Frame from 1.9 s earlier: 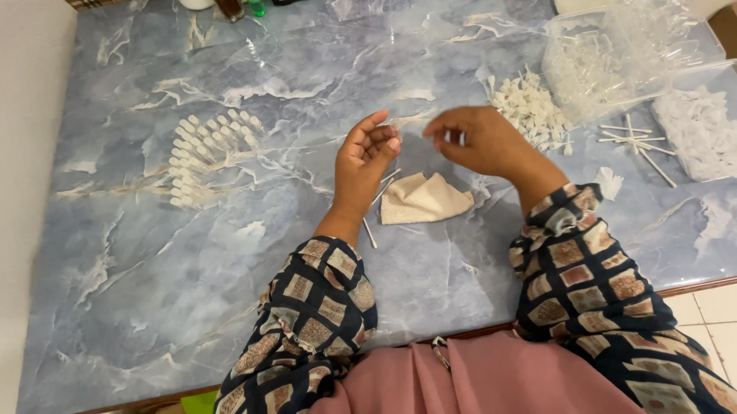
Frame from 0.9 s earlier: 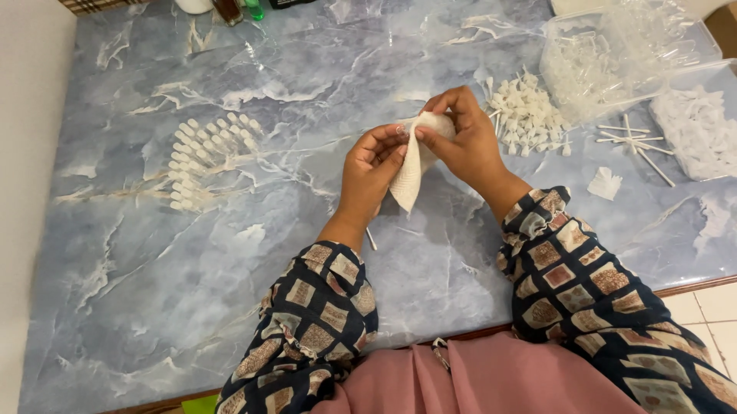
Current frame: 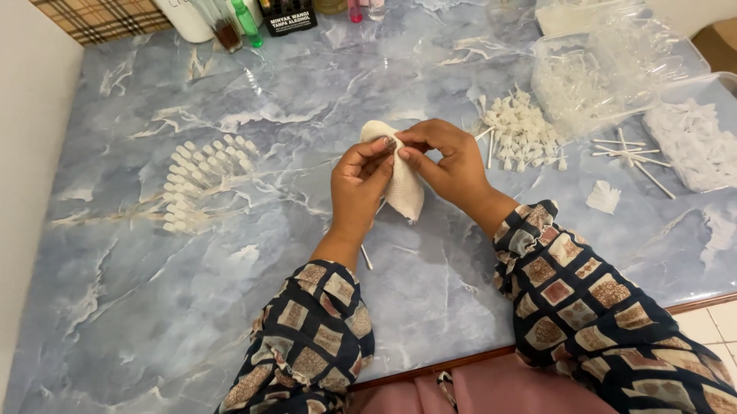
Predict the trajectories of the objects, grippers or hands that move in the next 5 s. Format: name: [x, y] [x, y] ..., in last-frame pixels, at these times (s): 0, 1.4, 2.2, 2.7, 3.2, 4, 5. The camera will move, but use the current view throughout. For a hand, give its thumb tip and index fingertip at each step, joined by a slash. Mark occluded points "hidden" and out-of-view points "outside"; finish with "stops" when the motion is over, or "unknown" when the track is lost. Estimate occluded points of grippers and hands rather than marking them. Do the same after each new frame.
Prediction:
cream wiping cloth: [401, 178] [406, 182] [407, 181] [407, 182] [407, 184] [406, 183] [413, 170]
right hand: [398, 150]/[398, 136] [402, 142]/[402, 137] [409, 150]/[410, 142] [407, 152]/[409, 146] [408, 148]/[410, 143] [407, 147]/[409, 144] [398, 154]/[395, 137]

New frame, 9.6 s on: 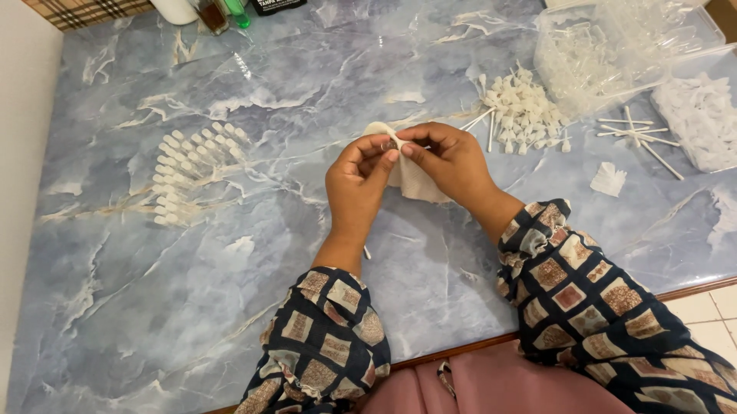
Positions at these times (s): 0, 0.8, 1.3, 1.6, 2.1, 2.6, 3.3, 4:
small clear vial: [389, 146] [386, 148] [381, 149] [382, 150] [379, 148] stops
cream wiping cloth: [415, 175] [410, 188] [393, 156] stops
left hand: [394, 151]/[385, 136] [387, 153]/[383, 139] [385, 157]/[384, 138] [386, 158]/[384, 140] [383, 157]/[383, 138] [379, 153]/[376, 136] stops
right hand: [402, 147]/[400, 134] [406, 162]/[403, 154] [391, 188]/[393, 185] [385, 204]/[385, 197] [389, 209]/[388, 201] [393, 213]/[389, 204] [388, 213]/[391, 200] [384, 218]/[387, 203]

